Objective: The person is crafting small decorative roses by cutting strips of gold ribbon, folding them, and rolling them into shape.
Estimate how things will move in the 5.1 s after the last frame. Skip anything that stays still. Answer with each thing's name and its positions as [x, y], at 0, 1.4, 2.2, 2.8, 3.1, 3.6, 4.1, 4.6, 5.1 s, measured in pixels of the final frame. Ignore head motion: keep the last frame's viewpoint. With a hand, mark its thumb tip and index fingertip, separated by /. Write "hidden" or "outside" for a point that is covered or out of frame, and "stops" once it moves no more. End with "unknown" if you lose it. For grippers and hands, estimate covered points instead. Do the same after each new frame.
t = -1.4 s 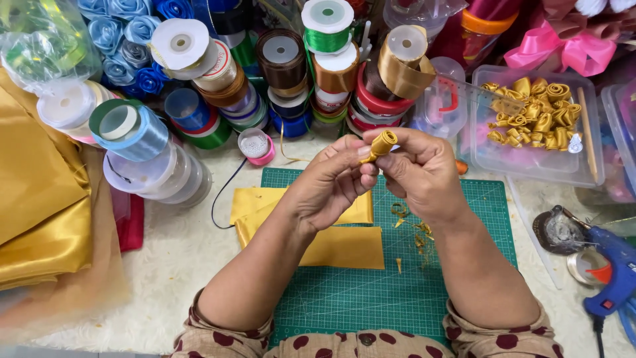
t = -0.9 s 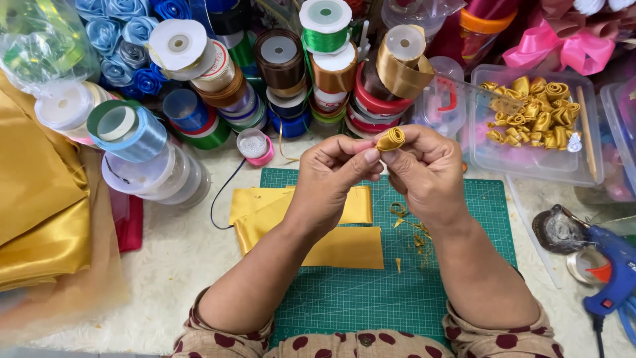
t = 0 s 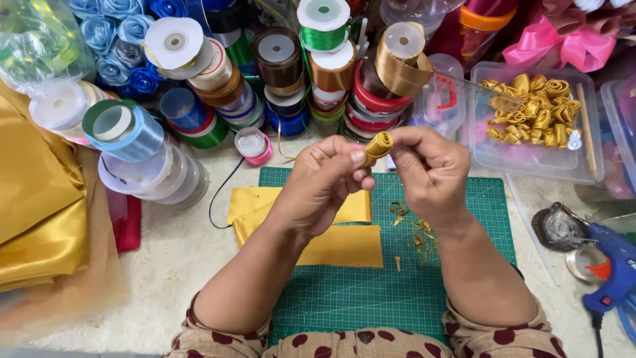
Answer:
rolled gold ribbon rose: [378, 147] [367, 129] [388, 160] [361, 133] [370, 176] [367, 164] [360, 125] [348, 119] [312, 96]
sewing needle with orange thread: hidden [364, 141] [369, 144] [372, 146] [371, 146] [368, 145] [366, 145] [367, 146] [479, 123]
left hand: [363, 154]/[362, 157] [352, 135]/[354, 130] [374, 167]/[372, 162] [348, 140]/[352, 134] [359, 177]/[364, 178] [360, 167]/[362, 164] [348, 137]/[358, 131] [338, 131]/[348, 129] [305, 113]/[315, 111]
right hand: [392, 137]/[377, 144] [378, 145]/[366, 141] [386, 141]/[371, 145] [368, 167]/[363, 182] [380, 168]/[372, 175] [378, 170]/[370, 179] [388, 159]/[362, 155] [395, 144]/[369, 145] [495, 120]/[487, 122]

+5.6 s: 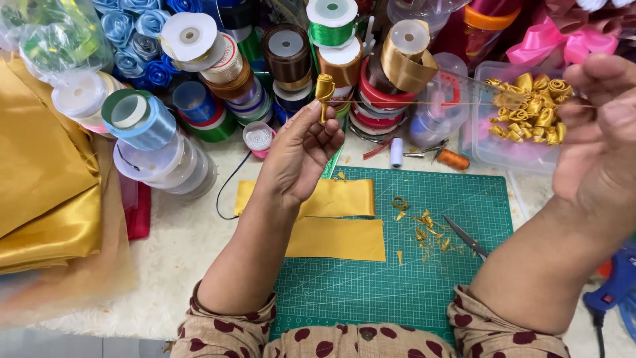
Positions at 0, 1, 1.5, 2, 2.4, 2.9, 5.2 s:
rolled gold ribbon rose: [325, 91] [386, 125] [386, 123] [385, 123] [383, 121] [389, 125] [372, 104]
sewing needle with orange thread: [451, 123] [386, 142] [388, 139] [388, 141] [386, 141] [388, 142] hidden
left hand: [318, 105]/[324, 103] [372, 138]/[384, 137] [372, 138]/[384, 134] [371, 138]/[381, 132] [370, 137]/[378, 131] [374, 140]/[382, 135] [358, 122]/[363, 115]
right hand: [604, 96]/[599, 66] [393, 146]/[391, 141] [404, 148]/[395, 140] [399, 152]/[389, 141] stops

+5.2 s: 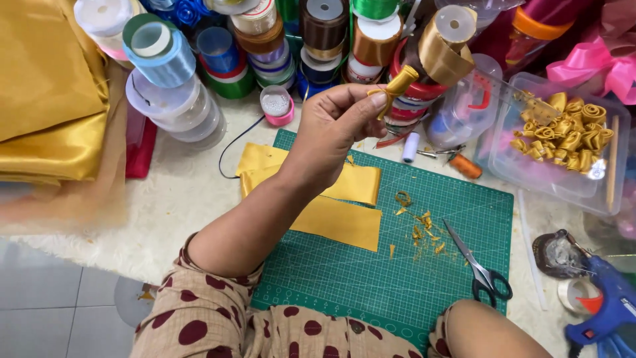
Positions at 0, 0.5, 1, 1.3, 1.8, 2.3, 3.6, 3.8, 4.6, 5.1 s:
rolled gold ribbon rose: [399, 84] [411, 85] [412, 85] [410, 85] [410, 87] [412, 88] [431, 158] [434, 151] [405, 107] [403, 91]
left hand: [381, 99]/[388, 94] [393, 102]/[400, 93] [391, 102]/[399, 93] [389, 102]/[397, 93] [389, 103]/[395, 94] [391, 104]/[400, 94] [413, 160]/[415, 159] [412, 155]/[413, 148] [387, 111]/[390, 108] [383, 105]/[388, 101]

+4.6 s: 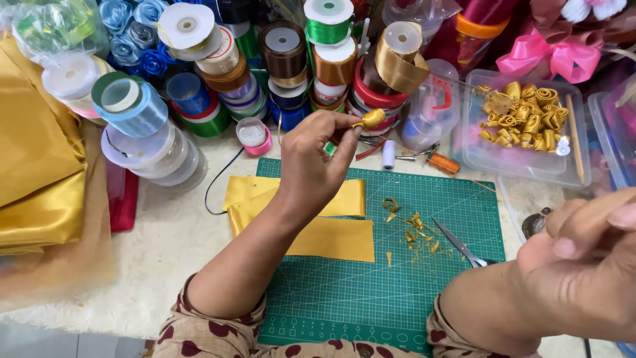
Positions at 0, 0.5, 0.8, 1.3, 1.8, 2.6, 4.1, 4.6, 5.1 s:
rolled gold ribbon rose: [372, 119] [366, 105] [368, 108] [368, 108] [371, 110] [367, 106] [379, 123] [375, 104] [380, 110]
sewing needle with orange thread: hidden [365, 122] [365, 123] [365, 122] [369, 127] [370, 136] hidden [372, 123] [376, 127]
right hand: outside/[608, 213] [378, 129]/[372, 124] [373, 130]/[367, 124] [373, 130]/[367, 121] [377, 132]/[374, 123] [382, 132]/[384, 143] [562, 182]/[537, 201] [379, 128]/[375, 124] [383, 127]/[380, 125]

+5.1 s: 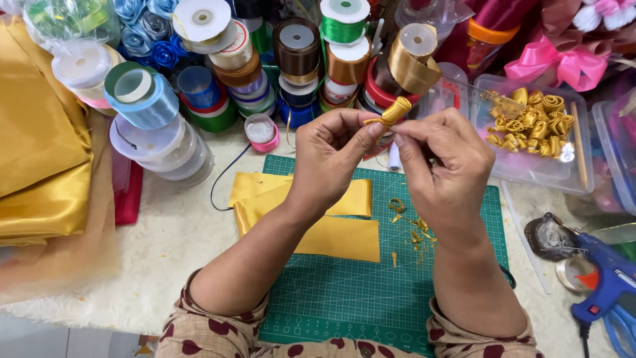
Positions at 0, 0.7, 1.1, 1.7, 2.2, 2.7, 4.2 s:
rolled gold ribbon rose: [395, 112] [395, 119] [396, 113] [397, 113] [400, 117] [389, 107] [401, 146]
sewing needle with orange thread: [392, 129] [391, 136] [391, 132] [393, 132] [394, 135] [390, 135] [390, 153]
left hand: [379, 127]/[380, 124] [383, 134]/[384, 131] [379, 129]/[381, 125] [383, 134]/[381, 130] [385, 137]/[385, 133] [374, 126]/[371, 124] [386, 154]/[384, 152]
right hand: [398, 129]/[396, 127] [394, 135]/[395, 138] [397, 133]/[396, 131] [397, 135]/[396, 132] [396, 134]/[399, 138] [396, 134]/[399, 144] [394, 176]/[410, 129]

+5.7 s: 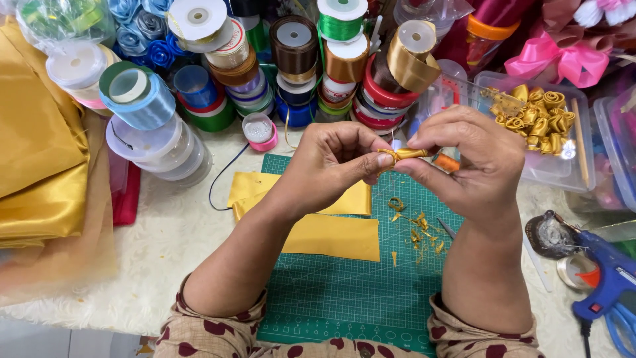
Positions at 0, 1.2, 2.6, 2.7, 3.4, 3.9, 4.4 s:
rolled gold ribbon rose: [407, 154] [402, 151] [393, 141] [389, 144] [381, 125] [369, 105] [389, 108]
sewing needle with orange thread: [393, 143] [485, 143] hidden hidden [524, 192] [554, 201] [389, 126]
left hand: [392, 161]/[390, 157] [387, 155]/[385, 156] [383, 149]/[382, 149] [382, 148]/[383, 147] [371, 135]/[363, 138] [353, 116]/[353, 114] [375, 129]/[369, 124]
right hand: [392, 165]/[413, 144] [510, 127]/[508, 129] [399, 141]/[393, 124] [399, 137]/[390, 134] [532, 177]/[535, 185] [557, 186]/[553, 184] [397, 131]/[394, 121]

